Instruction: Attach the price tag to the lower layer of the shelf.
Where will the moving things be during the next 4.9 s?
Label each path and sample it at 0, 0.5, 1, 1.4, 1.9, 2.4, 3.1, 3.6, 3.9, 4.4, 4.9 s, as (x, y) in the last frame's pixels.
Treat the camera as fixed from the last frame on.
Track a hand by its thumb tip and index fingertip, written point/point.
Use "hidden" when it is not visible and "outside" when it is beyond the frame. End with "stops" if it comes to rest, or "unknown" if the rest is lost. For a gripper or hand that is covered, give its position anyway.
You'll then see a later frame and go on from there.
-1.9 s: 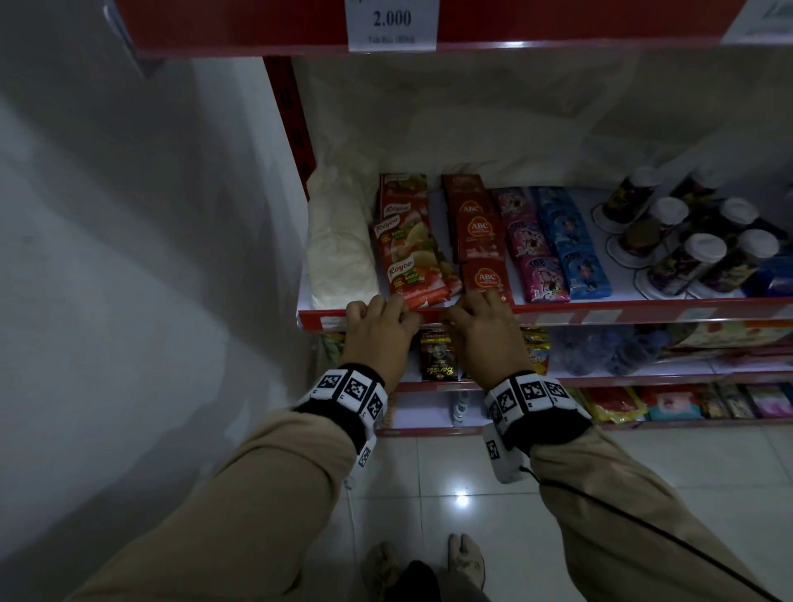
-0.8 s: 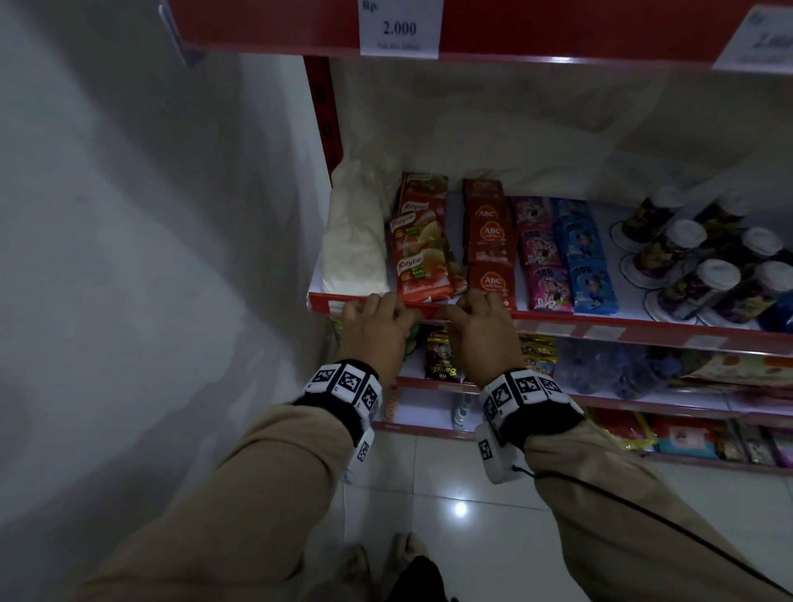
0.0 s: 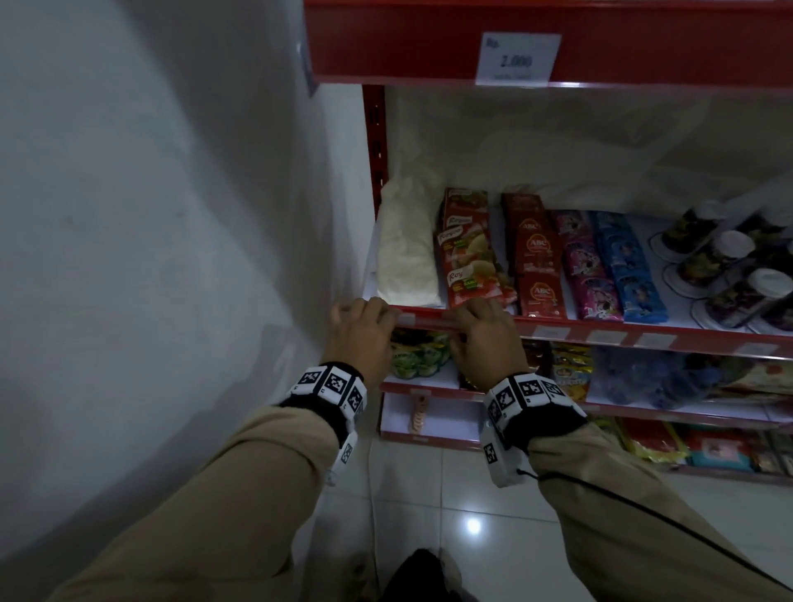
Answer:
small white price tag: (405, 319) (405, 319) (403, 308) (402, 299) (393, 314) (398, 323) (399, 318) (408, 325) (408, 324) stops
left hand: (380, 342)/(395, 310) (372, 354)/(387, 317) (373, 356)/(388, 318) (385, 310)/(385, 306) (391, 317)/(385, 317) (385, 324)/(385, 317) (386, 319)/(387, 314) (392, 320)/(388, 319) (391, 317)/(386, 316) (390, 317)/(386, 314) (378, 321)/(383, 315)
right hand: (455, 337)/(451, 318) (420, 345)/(410, 318) (410, 338)/(412, 325) (411, 314)/(411, 308) (407, 314)/(409, 308) (410, 321)/(399, 312) (416, 320)/(407, 311) (427, 325)/(428, 319) (428, 328)/(427, 319) (431, 327)/(428, 317) (448, 343)/(441, 318)

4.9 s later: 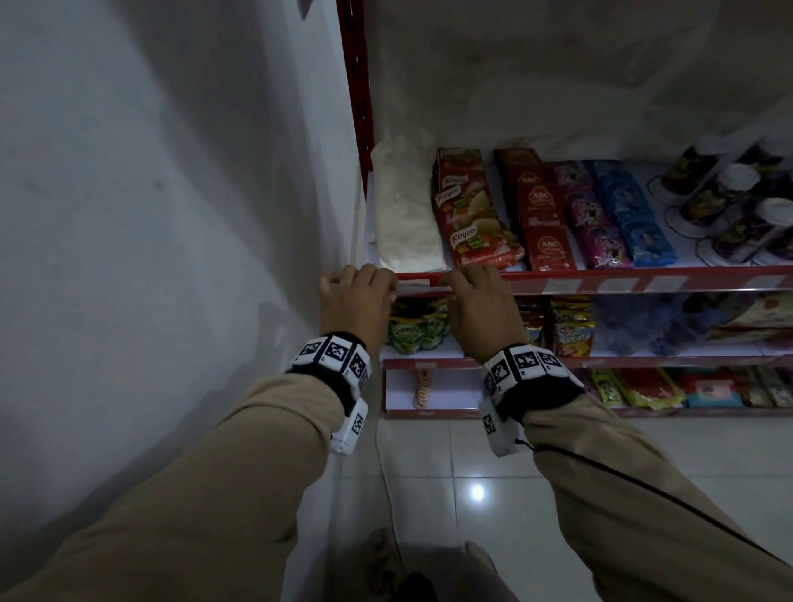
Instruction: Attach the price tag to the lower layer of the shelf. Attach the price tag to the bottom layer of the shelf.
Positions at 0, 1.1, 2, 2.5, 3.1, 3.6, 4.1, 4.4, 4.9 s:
left hand: (385, 291)/(389, 284) (402, 382)/(397, 359) (410, 381)/(403, 367) (407, 382)/(408, 366) (411, 377)/(410, 366) (413, 367)/(408, 363) (412, 369)/(409, 364) (411, 370)/(409, 365) (405, 371)/(405, 362)
right hand: (460, 306)/(450, 282) (445, 387)/(437, 367) (420, 375)/(431, 364) (432, 371)/(430, 362) (427, 365)/(427, 363) (420, 370)/(424, 356) (426, 365)/(424, 365) stops

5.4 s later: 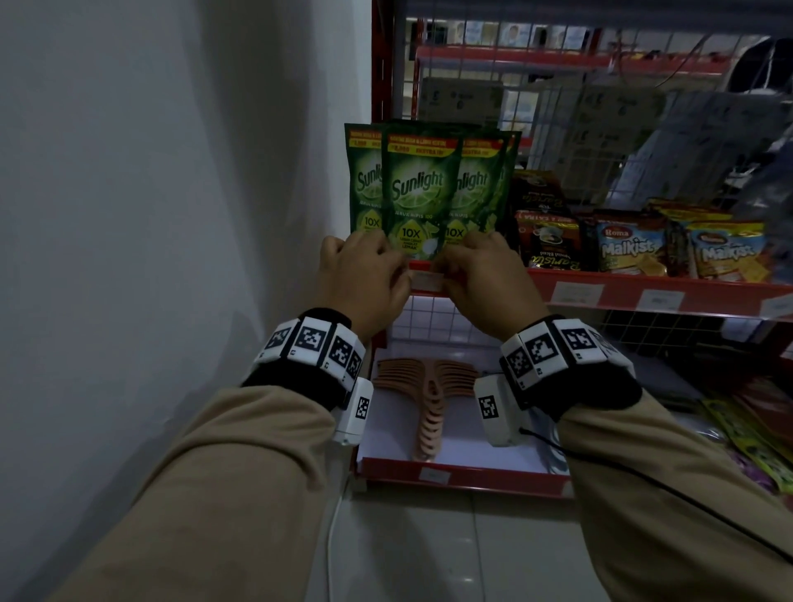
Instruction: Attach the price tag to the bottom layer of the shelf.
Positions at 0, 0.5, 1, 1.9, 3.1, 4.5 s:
small white price tag: (577, 294) (577, 294) (577, 294) (577, 294) (583, 256) (566, 295)
left hand: (405, 271)/(397, 268) (406, 271)/(399, 270) (409, 273)/(407, 260) (544, 303)/(539, 276) (549, 275)/(540, 263) (547, 280)/(536, 274)
right hand: (440, 278)/(433, 265) (438, 281)/(431, 269) (457, 285)/(459, 266) (587, 298)/(578, 278) (600, 252)/(593, 251) (604, 297)/(599, 282)

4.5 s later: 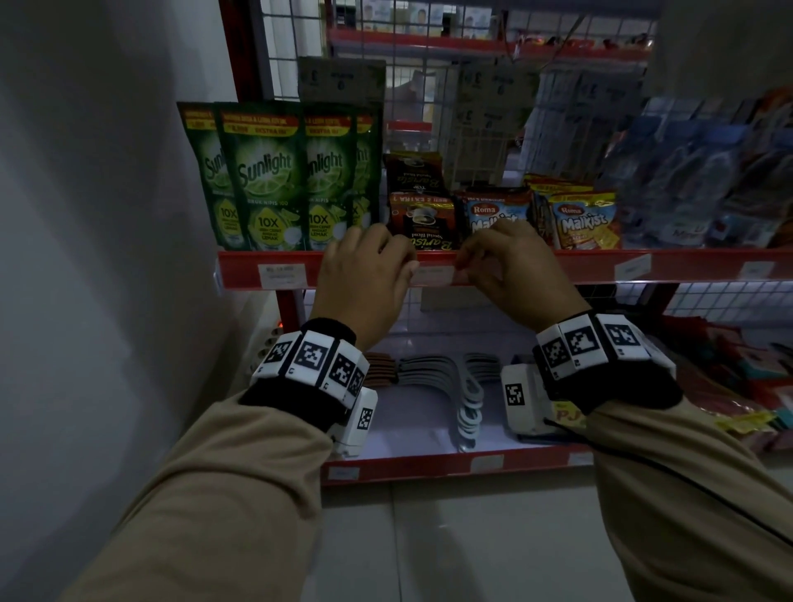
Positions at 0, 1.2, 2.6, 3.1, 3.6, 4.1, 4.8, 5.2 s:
left hand: (410, 262)/(403, 257) (498, 286)/(493, 259) (508, 267)/(500, 250) (496, 263)/(497, 256) (483, 261)/(490, 251) (479, 386)/(486, 351) (443, 489)/(458, 448) (442, 492)/(458, 449)
right hand: (470, 275)/(466, 260) (524, 277)/(522, 261) (534, 263)/(528, 254) (535, 274)/(531, 261) (543, 275)/(539, 257) (525, 373)/(523, 364) (495, 494)/(489, 461) (504, 491)/(490, 461)

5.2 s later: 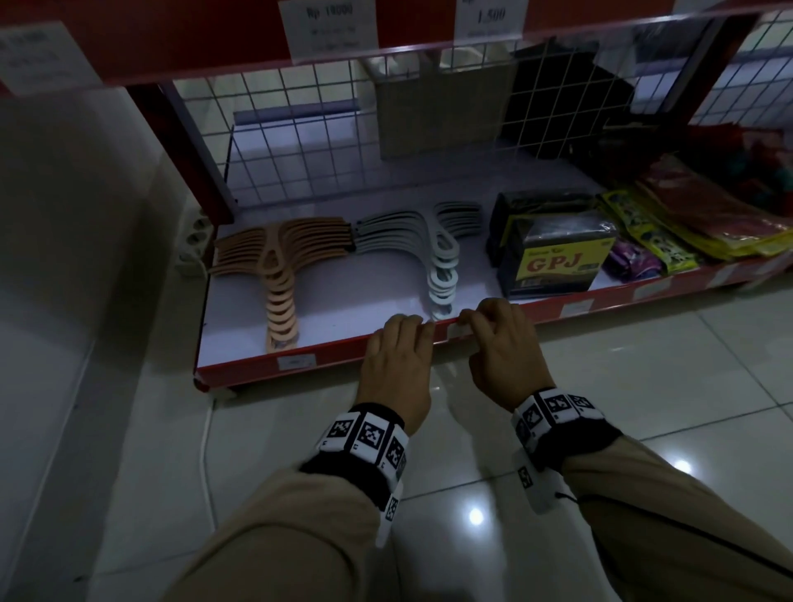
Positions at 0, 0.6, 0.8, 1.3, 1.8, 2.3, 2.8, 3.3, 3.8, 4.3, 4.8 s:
small white price tag: (458, 330) (458, 330) (458, 330) (460, 337) (455, 309) (439, 324) (444, 334) (449, 327) (452, 335) stops
left hand: (414, 368)/(430, 319) (424, 362)/(436, 329) (433, 369)/(443, 324) (439, 379)/(446, 332) (443, 336)/(431, 313) (425, 328)/(421, 334) (427, 339)/(424, 340) (433, 340)/(432, 315) (433, 343)/(432, 334) (418, 349)/(428, 334) (419, 346)/(426, 329)
right hand: (487, 357)/(470, 327) (477, 357)/(468, 327) (480, 360)/(469, 330) (477, 352)/(474, 333) (463, 313)/(465, 310) (456, 326)/(456, 324) (459, 335)/(448, 311) (474, 323)/(462, 317) (476, 334)/(468, 326) (478, 333)/(471, 327) (487, 336)/(474, 322)

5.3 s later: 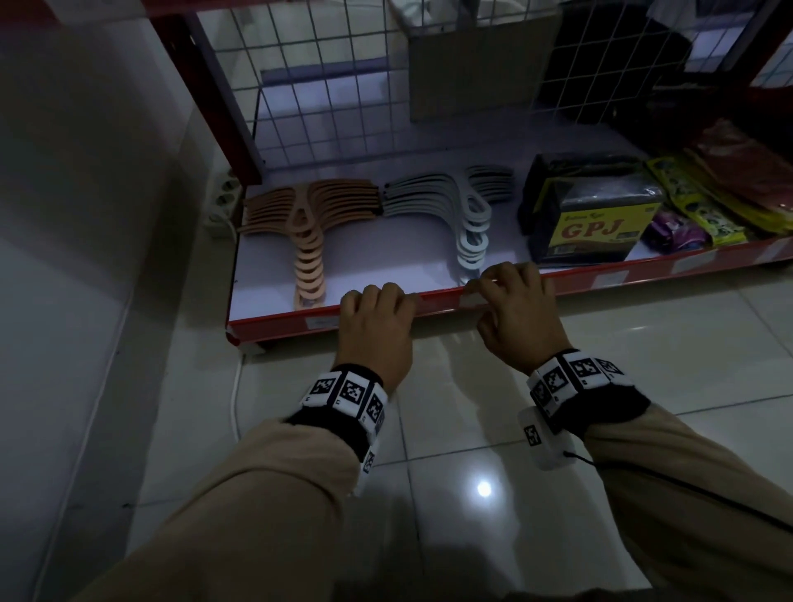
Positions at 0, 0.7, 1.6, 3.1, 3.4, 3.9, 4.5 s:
small white price tag: (322, 321) (322, 321) (322, 324) (299, 316) (303, 328) stops
left hand: (398, 327)/(411, 298) (306, 355)/(310, 315) (305, 336)/(303, 307) (279, 338)/(287, 308) (283, 341)/(289, 315) (282, 352)/(288, 319) (283, 353)/(285, 316)
right hand: (493, 319)/(475, 291) (372, 343)/(358, 314) (347, 317)/(343, 311) (322, 310)/(317, 307) (322, 327)/(325, 313) (338, 325)/(333, 316) (342, 323)/(338, 314)

